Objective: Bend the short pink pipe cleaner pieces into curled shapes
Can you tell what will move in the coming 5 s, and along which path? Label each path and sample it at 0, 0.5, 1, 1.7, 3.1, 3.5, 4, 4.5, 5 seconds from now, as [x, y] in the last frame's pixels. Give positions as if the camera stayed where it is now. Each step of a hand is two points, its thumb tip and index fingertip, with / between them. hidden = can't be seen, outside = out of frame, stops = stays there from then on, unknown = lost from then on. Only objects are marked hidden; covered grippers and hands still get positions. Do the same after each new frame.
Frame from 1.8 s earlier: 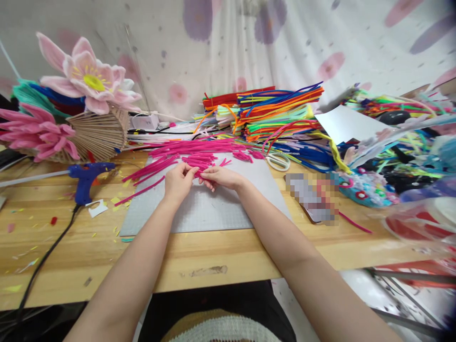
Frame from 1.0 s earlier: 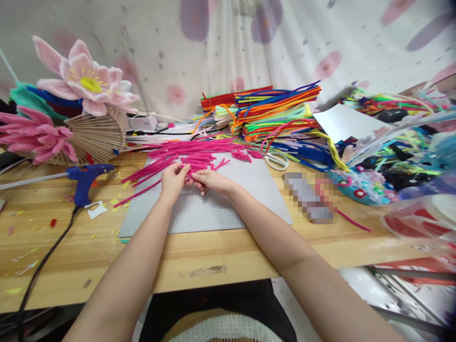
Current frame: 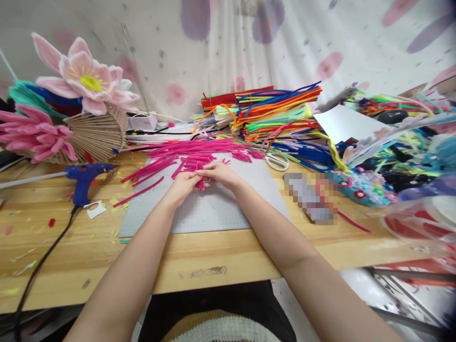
left hand: [208, 174]/[207, 179] [207, 175]/[208, 178] [206, 179]/[204, 182] [207, 179]/[207, 182] [202, 175]/[201, 176] [198, 178]/[196, 182] [204, 171]/[201, 170] [197, 166]/[196, 165] [207, 176]/[203, 177]

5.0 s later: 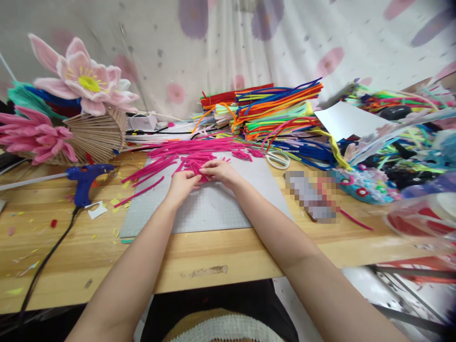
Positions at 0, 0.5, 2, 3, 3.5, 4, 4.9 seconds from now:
short pink pipe cleaner petal: [202, 176] [200, 170] [203, 172] [205, 168] [206, 166] [206, 162] [202, 164]
left hand: [207, 176]/[204, 176] [205, 175]/[206, 174] [205, 177]/[209, 180] [207, 173]/[209, 177] [207, 174]/[202, 178] [205, 166]/[202, 170] [198, 166]/[198, 168]
right hand: [199, 172]/[202, 169] [198, 170]/[203, 169] [198, 171]/[201, 176] [198, 169]/[207, 173] [201, 169]/[210, 171] [200, 160]/[204, 166] [196, 161]/[202, 167]

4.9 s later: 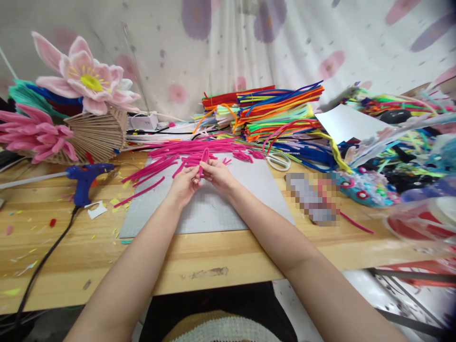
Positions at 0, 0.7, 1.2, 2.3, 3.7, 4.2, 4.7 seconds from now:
left hand: [199, 166]/[199, 169] [198, 167]/[198, 168] [204, 174]/[205, 175] [206, 174]/[205, 177] [209, 171]/[207, 175] [209, 172]/[206, 174] [209, 174]/[207, 177]
right hand: [197, 161]/[203, 168] [199, 163]/[209, 167] [200, 168]/[207, 169] [200, 170]/[204, 172] [202, 168]/[209, 170] stops

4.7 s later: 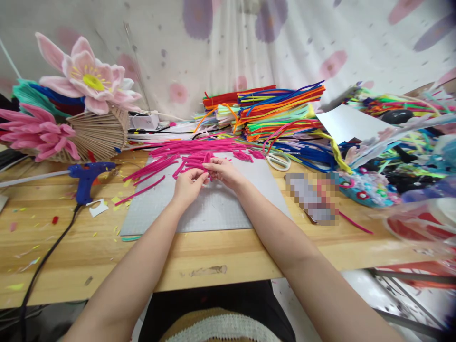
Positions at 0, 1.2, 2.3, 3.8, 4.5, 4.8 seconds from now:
short pink pipe cleaner petal: [207, 168] [195, 174] [196, 170] [196, 169] [197, 168] [197, 172]
left hand: [209, 174]/[208, 176] [196, 165]/[191, 167] [199, 172]/[198, 167] [198, 170]/[200, 166] [198, 171]/[200, 163] [202, 169]/[199, 166]
right hand: [202, 165]/[209, 168] [198, 174]/[200, 176] [201, 173]/[203, 175] [201, 172]/[201, 178] [202, 172]/[201, 173] [199, 174]/[202, 174]

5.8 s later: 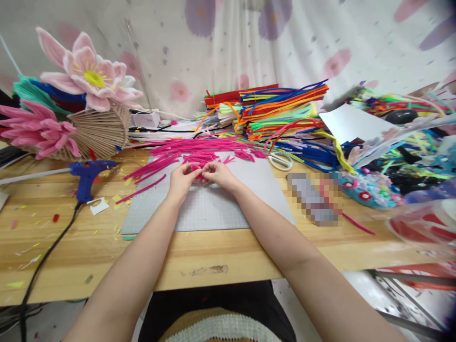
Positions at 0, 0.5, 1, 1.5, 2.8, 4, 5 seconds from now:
left hand: [204, 170]/[200, 165] [200, 172]/[198, 164] [201, 167]/[198, 169] [201, 166]/[198, 169] [196, 163]/[193, 171] stops
right hand: [201, 175]/[203, 173] [201, 175]/[201, 173] [196, 176]/[202, 177] [195, 173]/[199, 176] [197, 175]/[200, 175] [194, 177]/[196, 179] [289, 193]/[307, 170]

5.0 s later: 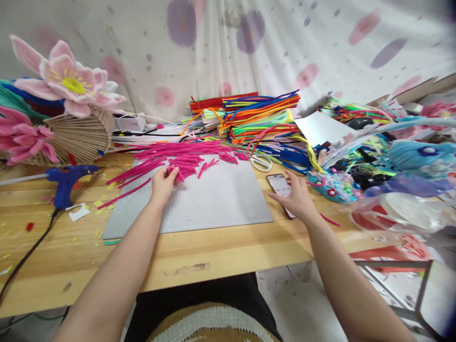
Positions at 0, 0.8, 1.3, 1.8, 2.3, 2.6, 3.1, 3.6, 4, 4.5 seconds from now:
short pink pipe cleaner petal: [176, 175] [176, 175] [177, 175] [175, 173] [174, 172] [173, 171] [173, 173] [182, 176] [187, 179] [189, 178]
smartphone: [284, 195] [270, 174] [268, 174] stops
left hand: [179, 168]/[177, 172] [180, 169]/[177, 173] [181, 169]/[179, 173] [178, 166]/[176, 170] [179, 168]/[175, 166] [177, 167]/[175, 166] [179, 168]/[176, 167] [187, 170]/[186, 170] [190, 171]/[191, 174] [194, 172]/[191, 171]
right hand: [267, 192]/[282, 171] [259, 173]/[273, 154] [274, 182]/[285, 164] [278, 177]/[286, 164] [275, 178]/[278, 164] [267, 179]/[269, 167] [265, 178]/[271, 162] [210, 180]/[208, 172] [194, 182]/[192, 179] [193, 187]/[191, 183]

